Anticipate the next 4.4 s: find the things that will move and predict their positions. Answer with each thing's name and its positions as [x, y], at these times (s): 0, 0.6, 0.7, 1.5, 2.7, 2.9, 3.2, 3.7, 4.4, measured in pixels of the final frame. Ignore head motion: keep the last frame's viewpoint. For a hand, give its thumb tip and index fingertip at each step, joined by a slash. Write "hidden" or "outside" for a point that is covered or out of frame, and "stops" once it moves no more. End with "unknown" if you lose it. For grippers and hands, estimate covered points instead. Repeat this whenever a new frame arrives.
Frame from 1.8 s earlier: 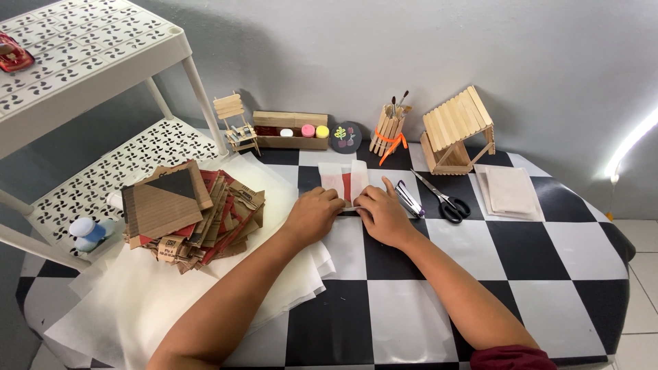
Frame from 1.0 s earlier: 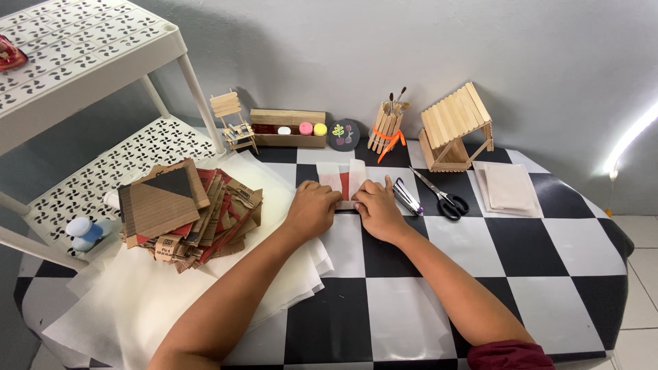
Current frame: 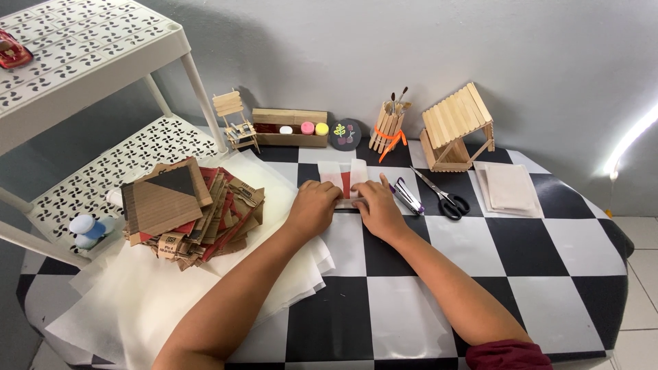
white paper packet with red cardboard inside: [343, 182] [344, 182] [345, 179] [326, 157] [347, 173] [349, 175] [346, 176] [332, 163] [344, 169]
purple and silver stapler: [409, 197] [409, 197] [409, 197] [397, 192] [364, 211] [364, 213] [363, 214] [361, 202] [382, 200]
left hand: [334, 200]/[339, 199] [334, 203]/[316, 178] [335, 203]/[318, 178] [328, 183]/[295, 154] [354, 200]/[334, 177] [358, 202]/[340, 181] [359, 204]/[343, 182] [339, 194]/[315, 169] [330, 191]/[325, 168]
right hand: [353, 204]/[351, 191] [354, 204]/[372, 193] [354, 204]/[372, 192] [400, 171]/[410, 168] [345, 213]/[354, 214] [348, 215]/[357, 222] [347, 215]/[356, 224] [341, 210]/[345, 194] [367, 192]/[365, 199]

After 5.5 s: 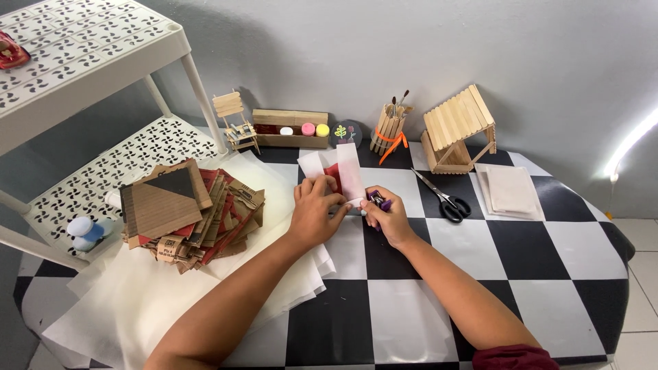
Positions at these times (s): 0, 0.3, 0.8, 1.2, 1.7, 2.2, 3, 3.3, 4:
white paper packet with red cardboard inside: [334, 175] [337, 175] [344, 170] [342, 170] [340, 170] [333, 167] [340, 172] [351, 180] [332, 167]
purple and silver stapler: [378, 203] [375, 202] [375, 201] [376, 201] [377, 201] [371, 202] [363, 212] [381, 200] [360, 217]
left hand: [347, 208]/[343, 207] [348, 209]/[344, 208] [350, 196]/[305, 158] [359, 200]/[316, 157] [355, 199]/[328, 170] [348, 190]/[322, 169] [356, 198]/[335, 172] [357, 207]/[341, 178] [350, 191]/[327, 177]
right hand: [361, 201]/[360, 197] [362, 201]/[362, 205] [365, 196]/[365, 204] [366, 195]/[366, 203] [364, 196]/[363, 203] [360, 199]/[355, 195] [350, 207]/[352, 206] [372, 191]/[369, 191] [363, 197]/[355, 190]

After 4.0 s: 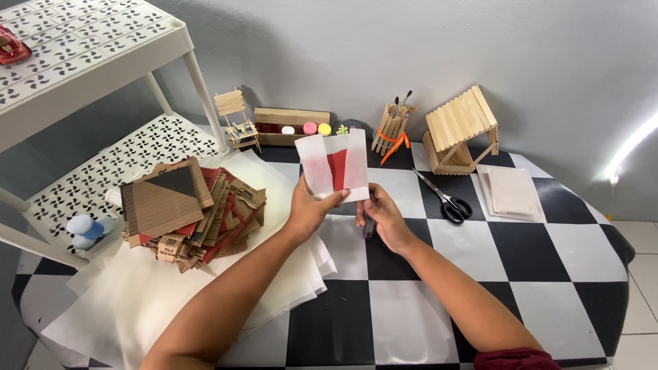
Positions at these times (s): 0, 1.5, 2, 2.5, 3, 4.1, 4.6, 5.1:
white paper packet with red cardboard inside: [334, 166] [339, 163] [348, 199] [354, 189] [353, 186] [355, 191] stops
purple and silver stapler: [368, 218] [397, 189] [421, 198] stops
left hand: [352, 191]/[328, 176] [348, 199]/[322, 165] [331, 178]/[322, 167] [322, 181]/[321, 169] [325, 203]/[334, 194] [337, 207]/[341, 205] [341, 210]/[344, 204] [345, 203]/[344, 201]
right hand: [365, 197]/[356, 190] [382, 191]/[398, 179] [382, 187]/[387, 167] [377, 197]/[372, 195] [379, 202]/[369, 195] [367, 206]/[353, 194] [358, 208]/[357, 206] [357, 204]/[359, 205]

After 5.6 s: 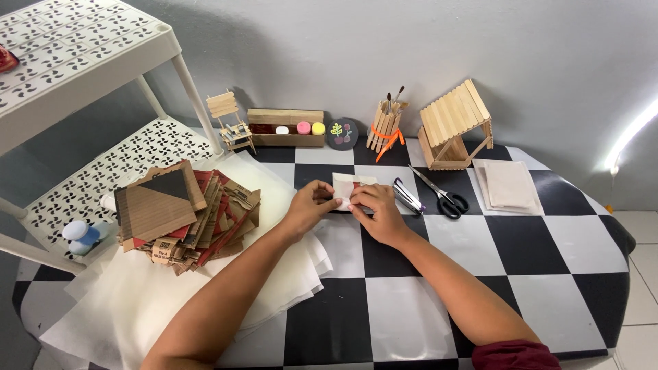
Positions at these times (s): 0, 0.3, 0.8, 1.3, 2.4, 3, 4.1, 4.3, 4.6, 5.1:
white paper packet with red cardboard inside: [354, 191] [355, 182] [350, 184] [350, 186] [334, 195] [343, 195] [349, 177] [344, 184] stops
left hand: [340, 202]/[333, 194] [338, 202]/[325, 182] [337, 194]/[335, 186] [335, 190]/[329, 182] [333, 176]/[327, 186] [325, 181]/[327, 175] [323, 192]/[326, 173] [317, 200]/[328, 191] [319, 197]/[328, 194] [325, 199]/[330, 199]
right hand: [350, 205]/[351, 209] [351, 204]/[353, 204] [350, 210]/[350, 208] [361, 191]/[363, 179] [359, 199]/[359, 204] [356, 195]/[354, 197] [372, 193]/[366, 170] [364, 202]/[360, 186] [357, 202]/[355, 197] [357, 203]/[354, 199]

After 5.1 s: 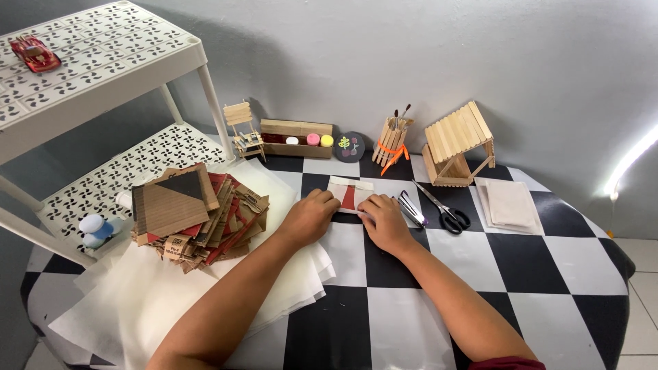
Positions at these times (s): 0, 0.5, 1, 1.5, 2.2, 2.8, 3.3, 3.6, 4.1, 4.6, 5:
left hand: [331, 210]/[336, 210] [326, 212]/[336, 203] [335, 210]/[336, 211] [335, 214]/[334, 209] [339, 213]/[331, 207] [335, 202]/[326, 204] [331, 195]/[318, 168] [346, 223]/[345, 215] [341, 213]/[340, 212] [344, 212]/[343, 213] [348, 213]/[345, 208]
right hand: [362, 216]/[359, 212] [367, 207]/[366, 206] [363, 210]/[364, 211] [362, 215]/[373, 203] [370, 201]/[378, 198] [372, 201]/[377, 195] [368, 201]/[370, 204] [357, 212]/[359, 213] [356, 217]/[358, 215] [360, 212]/[364, 202] [360, 213]/[372, 200]

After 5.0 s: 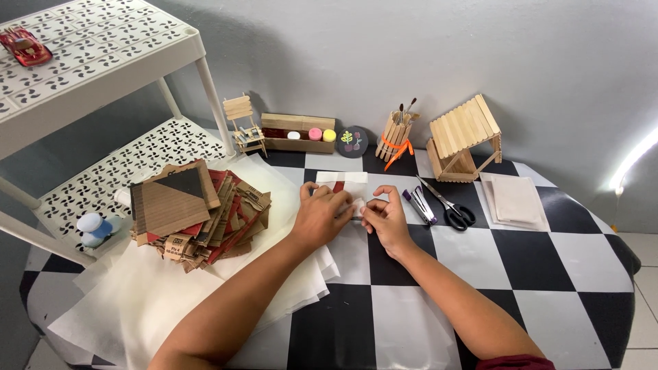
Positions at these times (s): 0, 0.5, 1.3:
white paper packet with red cardboard inside: [341, 191] [358, 173] [340, 174]
left hand: [351, 208]/[348, 204] [354, 199]/[304, 162] [342, 190]/[333, 184]
right hand: [363, 209]/[375, 196] [374, 198]/[387, 188] [384, 194]/[384, 190]

